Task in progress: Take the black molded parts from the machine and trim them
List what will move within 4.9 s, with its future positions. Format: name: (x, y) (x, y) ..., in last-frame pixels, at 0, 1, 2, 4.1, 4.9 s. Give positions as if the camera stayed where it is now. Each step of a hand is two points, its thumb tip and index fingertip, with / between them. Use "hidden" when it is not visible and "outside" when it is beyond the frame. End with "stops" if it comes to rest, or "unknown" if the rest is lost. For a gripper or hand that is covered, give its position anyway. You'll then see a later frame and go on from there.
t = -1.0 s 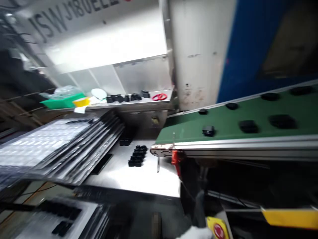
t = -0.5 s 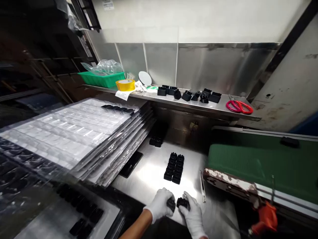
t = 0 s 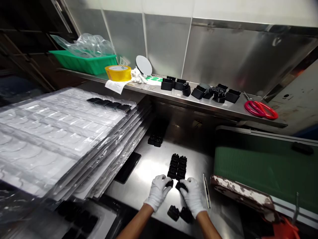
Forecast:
black molded part: (173, 212) hidden hidden (176, 206) (175, 223)

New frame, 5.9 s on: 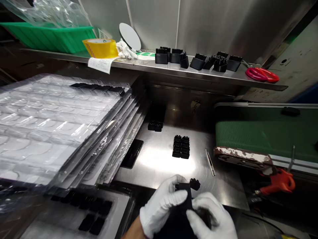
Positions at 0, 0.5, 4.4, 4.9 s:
black molded part: (183, 195) (190, 211) (166, 201) (159, 205)
orange air blow gun: (281, 182) (281, 182) hidden outside
left hand: (189, 195)/(189, 187) (182, 201)/(196, 208) (174, 206)/(174, 199) (162, 198)/(164, 189)
right hand: (190, 210)/(193, 206) (184, 235)/(195, 188) unknown

